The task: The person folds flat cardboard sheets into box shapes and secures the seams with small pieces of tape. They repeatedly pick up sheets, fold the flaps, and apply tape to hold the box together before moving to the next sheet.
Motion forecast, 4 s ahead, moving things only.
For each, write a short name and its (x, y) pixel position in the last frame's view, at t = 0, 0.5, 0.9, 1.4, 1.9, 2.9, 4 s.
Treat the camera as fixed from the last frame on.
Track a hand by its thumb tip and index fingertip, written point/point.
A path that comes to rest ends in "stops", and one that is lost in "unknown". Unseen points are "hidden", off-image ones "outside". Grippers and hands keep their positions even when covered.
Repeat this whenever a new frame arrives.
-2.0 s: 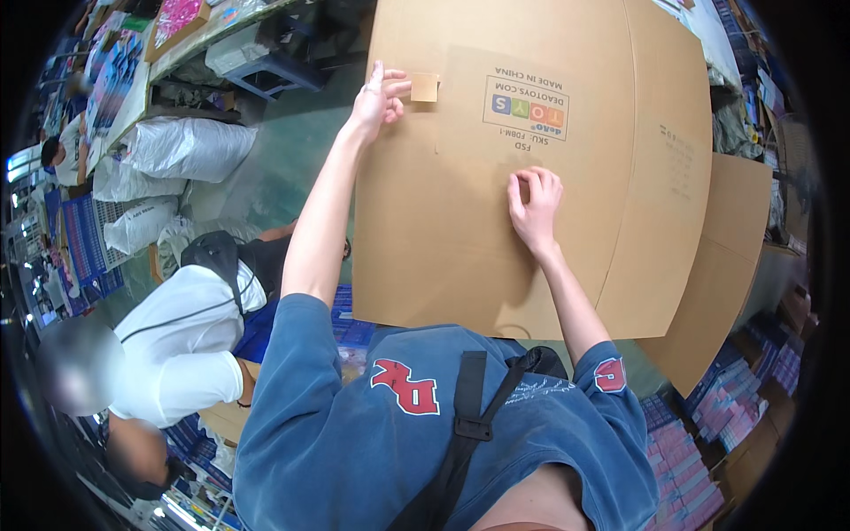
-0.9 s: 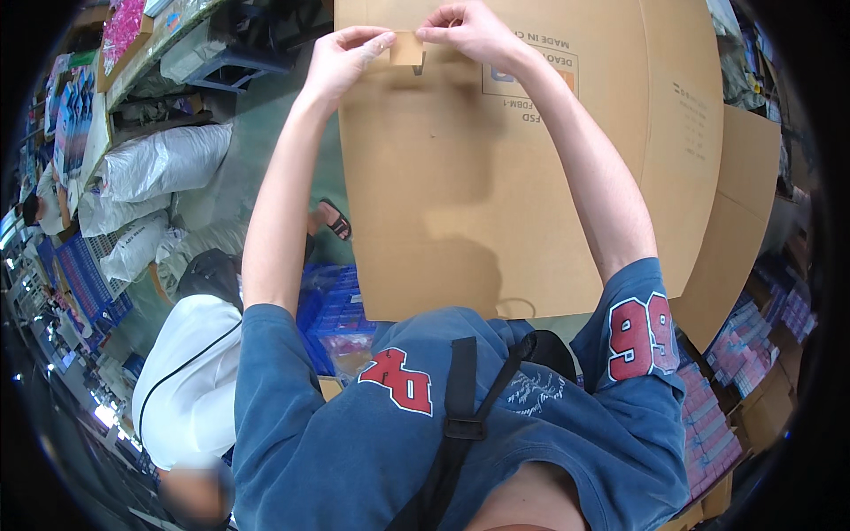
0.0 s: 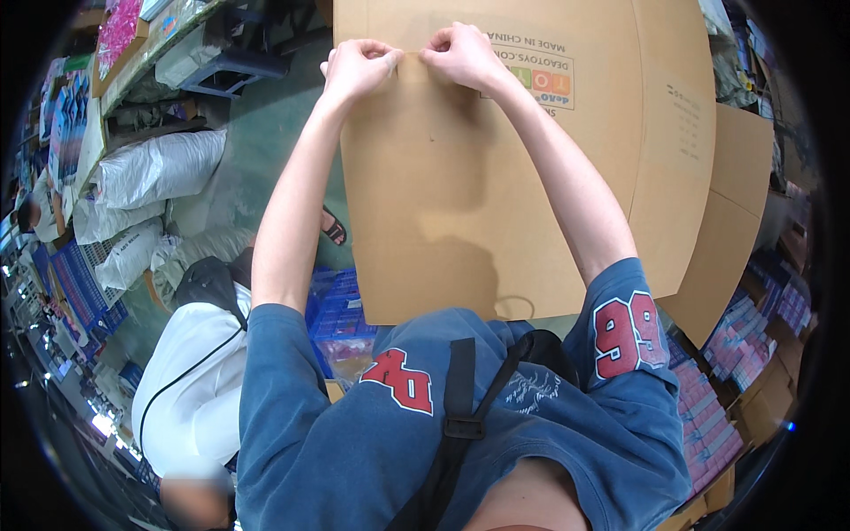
flattened cardboard box with toy logo: (542, 101) (542, 101) (542, 101) (552, 94) (561, 92) (560, 201) (616, 206)
small square of brown tape: (413, 66) (412, 69) (412, 68) (415, 66) (424, 72) (455, 325) (476, 371)
left hand: (400, 56)/(390, 58) (401, 57)/(391, 59) (402, 71)/(341, 18) (383, 164)/(333, 150) (353, 210)/(355, 226) (429, 363)/(429, 350) (428, 394)/(433, 373)
right hand: (427, 53)/(431, 52) (425, 58)/(433, 60) (419, 48)/(453, 31) (501, 64)/(533, 69) (653, 265)/(652, 287) (667, 302)/(655, 287) (680, 336)/(677, 322)

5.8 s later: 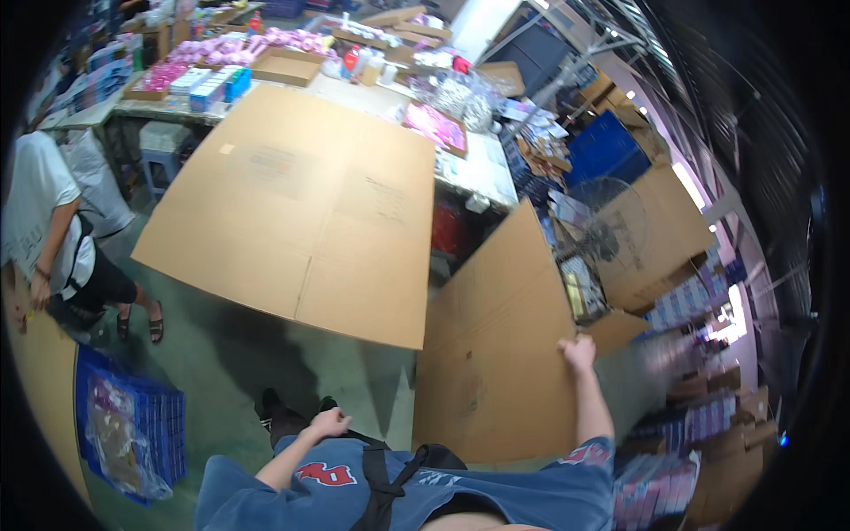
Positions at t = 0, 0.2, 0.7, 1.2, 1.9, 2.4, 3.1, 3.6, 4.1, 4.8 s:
flattened cardboard box with toy logo and M mark: (498, 345) (558, 322) (651, 243) (549, 66) (269, 204) (257, 202) stops
left hand: (350, 419)/(341, 418) (412, 427)/(402, 427) (507, 359)/(506, 368) (382, 86)/(421, 98) (167, 415)/(182, 415) (159, 384)/(172, 387) (36, 350)/(33, 348) (22, 306)/(20, 294) (24, 308)/(24, 307) unknown
right hand: (562, 345)/(569, 346) (639, 298)/(647, 296) unknown

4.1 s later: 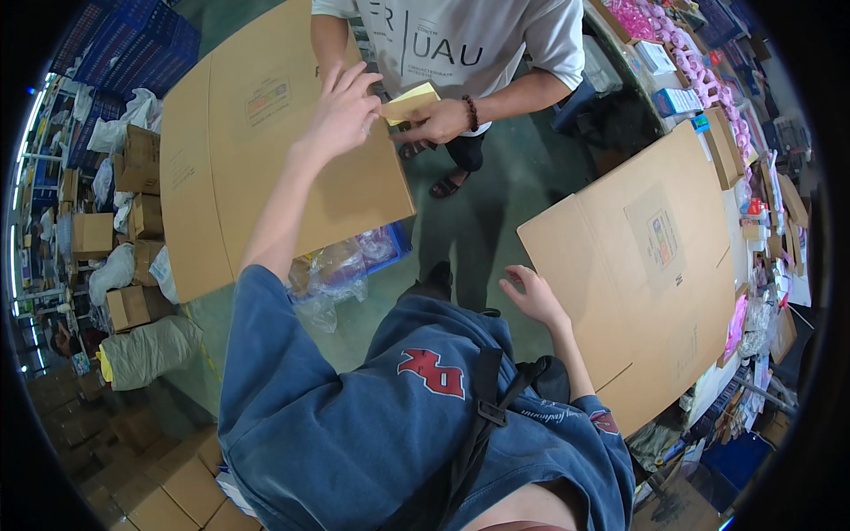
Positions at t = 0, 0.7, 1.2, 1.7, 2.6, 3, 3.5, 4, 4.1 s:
small square of brown tape: hidden (367, 90) (367, 48) (619, 307) (675, 274) (673, 288) (667, 282) stops
left hand: (370, 114)/(370, 113) (353, 80)/(355, 78) (332, 56)/(338, 49) (615, 297)/(630, 229) (675, 265)/(675, 255) (648, 264)/(655, 241) (633, 266)/(643, 243) stops
right hand: (503, 283)/(508, 271) (505, 289)/(511, 276) (503, 288)/(507, 276) (638, 309)/(611, 306) (679, 286)/(670, 286) (673, 294)/(668, 295) (670, 287)/(665, 290) stops

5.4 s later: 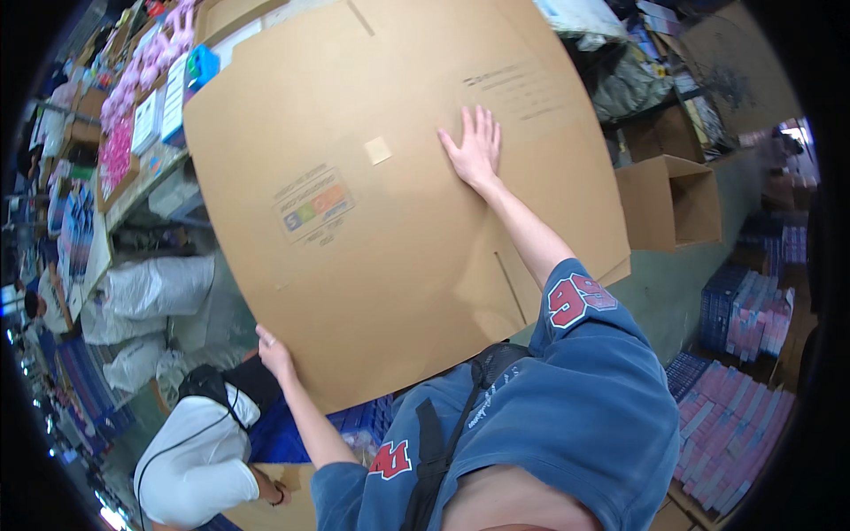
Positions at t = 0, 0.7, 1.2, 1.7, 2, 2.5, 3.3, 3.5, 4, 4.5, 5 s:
flattened cardboard box with toy logo and M mark: (392, 192) (379, 204) (167, 360) (89, 456) (494, 330) (449, 278) (388, 185) stops
small square of brown tape: (377, 150) (389, 164) (201, 417) hidden hidden hidden hidden hidden hidden hidden hidden
left hand: (259, 324)/(266, 329) (213, 376)/(231, 396) unknown
right hand: (447, 133)/(475, 108) (616, 192)/(610, 210) (459, 274)/(450, 281) (599, 329)/(422, 293) (755, 272)/(695, 288) (706, 203)/(680, 165) (462, 334)/(456, 324) (407, 431)/(398, 424) (334, 489)/(336, 481) (265, 483)/(280, 487) (256, 466)/(262, 463)

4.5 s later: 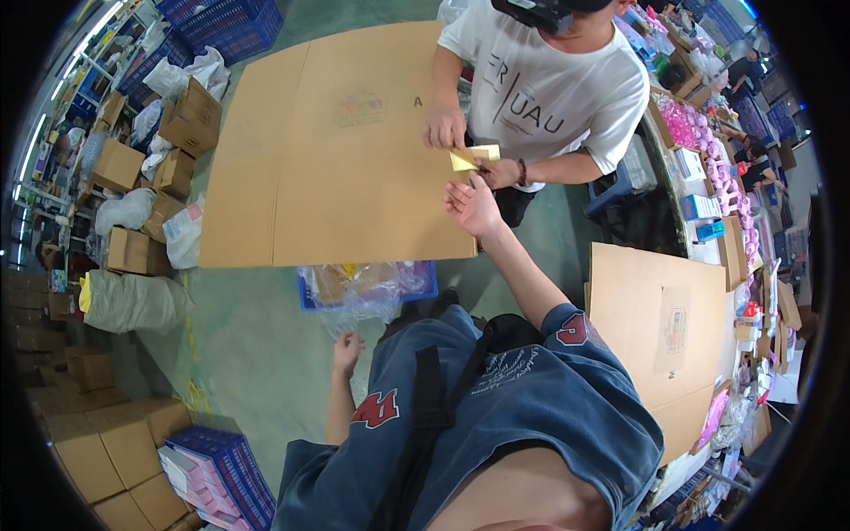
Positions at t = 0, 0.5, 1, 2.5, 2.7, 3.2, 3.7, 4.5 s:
small square of brown tape: hidden hidden (484, 202) (574, 316) (617, 338) (560, 506) (594, 509) (659, 376)
left hand: (356, 337)/(356, 337) (352, 347)/(353, 351) (355, 328)/(355, 330) (578, 321)/(586, 297) (621, 341)/(627, 312) (641, 401)/(638, 391) (643, 435)/(651, 427) (622, 335)/(631, 320)
right hand: (471, 172)/(450, 184) (472, 164)/(467, 170) (489, 199)/(480, 206) (579, 332)/(571, 334) (629, 351)/(622, 353) (567, 512)/(559, 512) (604, 513)/(595, 515) (665, 381)/(659, 383)

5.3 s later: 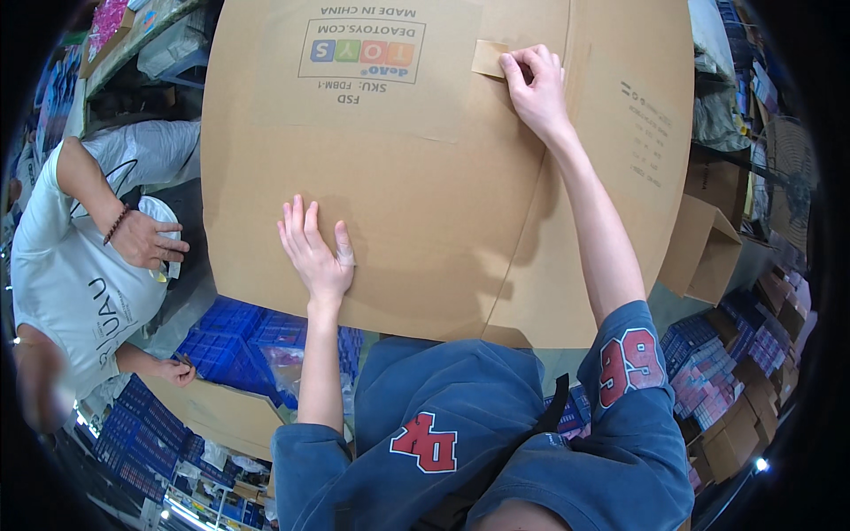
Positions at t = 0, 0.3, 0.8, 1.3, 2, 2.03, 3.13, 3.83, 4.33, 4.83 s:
flattened cardboard box with toy logo and M mark: (445, 119) (445, 119) (445, 119) (445, 119) (511, 121) (511, 125) (526, 101) (536, 125) (525, 257) (522, 362)
small square of brown tape: (490, 58) (490, 59) (488, 58) (483, 56) (506, 53) (510, 56) (510, 48) (522, 72) (526, 204) (528, 327)
left hand: (343, 223)/(314, 202) (343, 223)/(314, 201) (341, 220)/(315, 200) (336, 230)/(311, 208) (241, 236)/(244, 244) (243, 240)/(247, 247) (265, 264)/(273, 261) (272, 275)/(284, 272) (295, 352)/(300, 340) (342, 416)/(338, 401)
right hand: (501, 58)/(506, 65) (500, 58)/(505, 65) (507, 46)/(540, 52) (515, 72)/(544, 37) (658, 242)/(647, 245) (659, 243)/(648, 245) (679, 191)/(667, 195) (695, 199)/(675, 207) (671, 282)/(655, 280) (651, 343)/(641, 334)

